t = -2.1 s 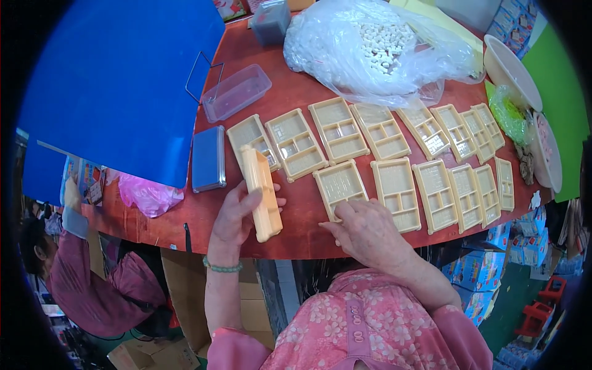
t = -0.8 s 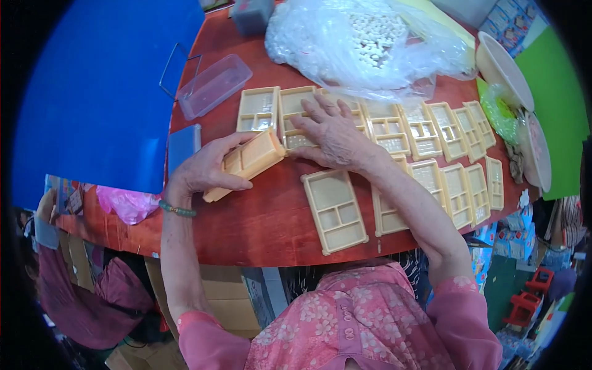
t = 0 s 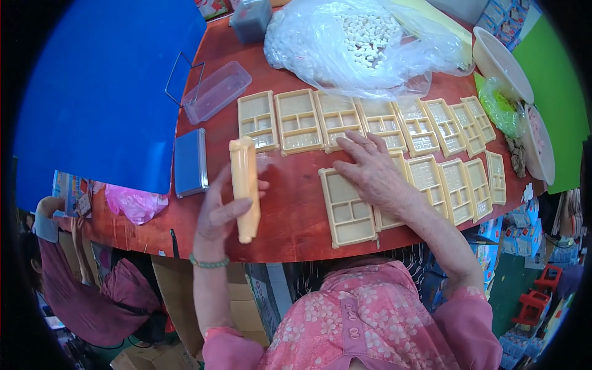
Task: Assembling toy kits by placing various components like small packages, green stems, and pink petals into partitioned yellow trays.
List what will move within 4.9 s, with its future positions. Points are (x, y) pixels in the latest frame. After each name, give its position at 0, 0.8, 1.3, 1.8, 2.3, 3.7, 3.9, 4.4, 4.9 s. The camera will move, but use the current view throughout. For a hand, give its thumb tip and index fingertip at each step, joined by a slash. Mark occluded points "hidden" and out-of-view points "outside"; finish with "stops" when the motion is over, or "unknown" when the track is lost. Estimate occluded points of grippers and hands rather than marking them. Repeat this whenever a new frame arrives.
yellow partitioned tray: (348, 206) (351, 193) stops
yellow partitioned tray: (250, 189) (294, 217) (296, 218) (299, 202) (304, 187) stops
yellow partitioned tray: (244, 190) (286, 222) (287, 230) (242, 249) (254, 243) (251, 205) (256, 197) (260, 189) (260, 187)
yellow partitioned tray: (239, 191) (284, 223) (284, 232) (241, 254) (255, 247) (217, 261) (208, 265) (215, 254) (233, 188)
left hand: (251, 205)/(251, 159) (267, 225)/(305, 196) (275, 237)/(304, 202) (225, 259)/(244, 222) (235, 251)/(256, 216) (205, 273)/(213, 236) (192, 277)/(197, 243) (194, 267)/(201, 234) (205, 200)/(215, 179)
right hand: (350, 176)/(339, 165) (308, 271)/(310, 262) (318, 260)/(325, 251) (304, 244)/(306, 239) (300, 245)/(296, 234) (258, 247)/(260, 240) (253, 239)/(256, 231) (253, 232)/(256, 224) (249, 199)/(241, 172)

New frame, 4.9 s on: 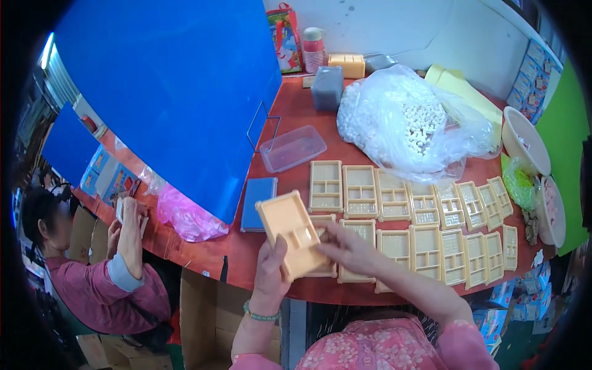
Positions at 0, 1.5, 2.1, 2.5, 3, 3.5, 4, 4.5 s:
yellow partitioned tray: (292, 236) (291, 116) stops
handful of red-and-white packets: hidden (524, 145) (524, 145) (524, 145) (518, 145) (512, 152) (511, 139) (507, 149)
left hand: (279, 240)/(286, 225) (326, 232)/(326, 227) (473, 171)/(473, 155) (513, 144)/(501, 143) (497, 152)/(493, 144) (505, 154)/(503, 147) (508, 147)/(507, 142) (454, 133)/(449, 133)
right hand: (315, 247)/(309, 224) (459, 152)/(458, 150) (524, 159)/(523, 159) (523, 171)/(521, 164) (522, 157)/(524, 153) (498, 157)/(513, 141) (505, 152)/(504, 149) (512, 153)/(508, 149)

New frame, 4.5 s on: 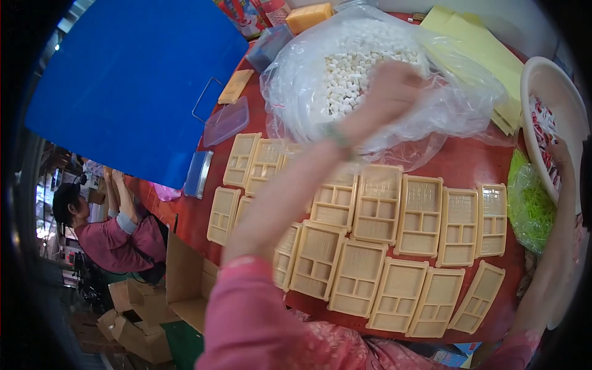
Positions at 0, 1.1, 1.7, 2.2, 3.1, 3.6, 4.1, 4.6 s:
clear plastic box: (227, 121) hidden (526, 204) (481, 224) (326, 218) (228, 157) (225, 121) (224, 119)
cream basin of small packets: (558, 129) (566, 146) stops
handful of red-and-white packets: (546, 139) (577, 149) (547, 190) (485, 199) (325, 208) (229, 152) (226, 120) (224, 118)
left hand: (421, 94)/(416, 95) (279, 139)/(296, 126) (493, 220)/(503, 218) (447, 244)/(450, 240) (317, 244)/(329, 233) (225, 187)/(230, 180) (219, 138)/(224, 135) (221, 138)/(224, 132)
right hand: (550, 147)/(547, 139) (579, 134)/(578, 132) (545, 179)/(547, 155) (479, 205)/(493, 185) (341, 227)/(344, 176) (377, 258)/(379, 236) (459, 295)/(463, 288) (546, 261)/(548, 258)

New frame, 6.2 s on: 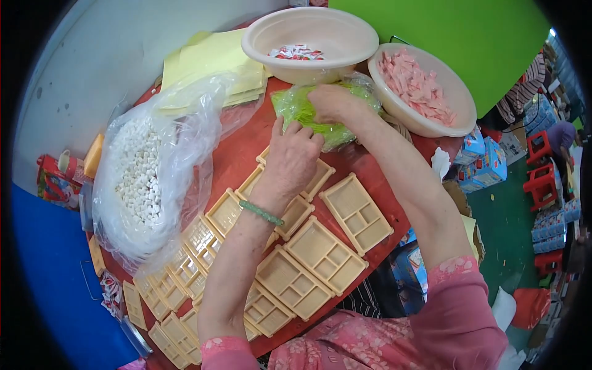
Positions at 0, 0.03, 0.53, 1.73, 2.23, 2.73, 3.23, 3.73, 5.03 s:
bunch of green stems: (310, 113) (310, 114) (315, 116) (284, 128) (263, 162) (250, 172) (247, 182) (262, 188) (256, 286)
left hand: (311, 151)/(314, 147) (310, 152)/(313, 148) (310, 154)/(313, 152) (251, 127)/(265, 112) (215, 167)/(244, 147) (215, 167)/(236, 155) (226, 172)/(240, 164) (228, 180)/(238, 179) (217, 262)/(232, 276)
right hand: (322, 116)/(320, 113) (322, 115)/(320, 112) (325, 109)/(326, 102) (291, 145)/(302, 140) (269, 186)/(278, 180) (250, 201)/(260, 186) (258, 205)/(262, 180) (340, 154)/(343, 152) (327, 163)/(326, 158)

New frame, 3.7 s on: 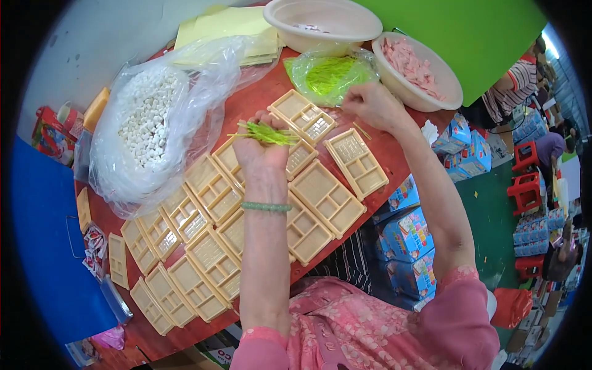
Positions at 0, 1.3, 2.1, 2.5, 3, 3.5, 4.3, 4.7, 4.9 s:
bunch of green stems: (268, 134) (255, 223) (253, 244) (257, 248) (266, 250) (279, 247) (269, 253) (281, 250) (283, 249)
single green stem: (362, 130) hidden hidden (369, 170) (367, 181) stops
single green stem: hidden hidden hidden hidden hidden hidden (352, 234) (348, 221) (344, 215)
left hand: (238, 122)/(250, 119) (221, 193)/(235, 206) (222, 212)/(236, 229) (227, 214)/(240, 230) (235, 215)/(250, 232) (250, 214)/(265, 231) (244, 221)/(256, 238) (253, 218)/(267, 234) (255, 218)/(271, 234)
right hand: (344, 106)/(346, 106) (332, 114)/(330, 110) (359, 147)/(358, 141) (374, 166)/(374, 160) (378, 186)/(375, 180) (312, 267)/(315, 254) (363, 234)/(367, 231) (365, 217)/(368, 211) (358, 215)/(362, 209)

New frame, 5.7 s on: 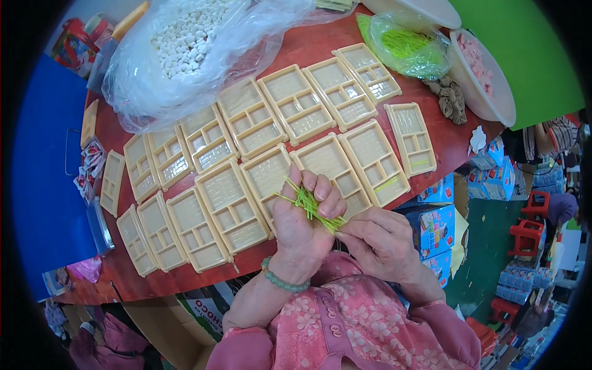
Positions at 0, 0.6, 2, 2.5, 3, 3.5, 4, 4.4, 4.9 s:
bunch of green stems: (312, 206) (287, 208) (229, 229) (233, 232) (227, 242) (193, 250) (194, 249) (191, 253) (175, 263)
single green stem: (339, 228) (355, 214) hidden hidden (345, 208) stops
single green stem: hidden hidden hidden (274, 238) (263, 244) (281, 238) hidden hidden hidden
single green stem: hidden hidden hidden hidden hidden hidden (235, 240) (220, 248) (220, 248)
single green stem: hidden hidden hidden hidden hidden hidden hidden (219, 264) (232, 262)
left hand: (286, 166)/(304, 190) (260, 169)/(274, 192) (197, 198)/(209, 216) (204, 200)/(217, 219) (198, 209)/(208, 230) (169, 222)/(176, 239) (166, 222)/(175, 238) (166, 227)/(175, 243) (150, 240)/(158, 255)
right hand: (341, 239)/(347, 231) (370, 212)/(373, 207) (329, 218)/(327, 216) (282, 241)/(279, 235) (272, 247)/(269, 241) (284, 240)/(283, 240) (259, 249)/(251, 244) (232, 267)/(224, 264) (245, 265)/(239, 265)

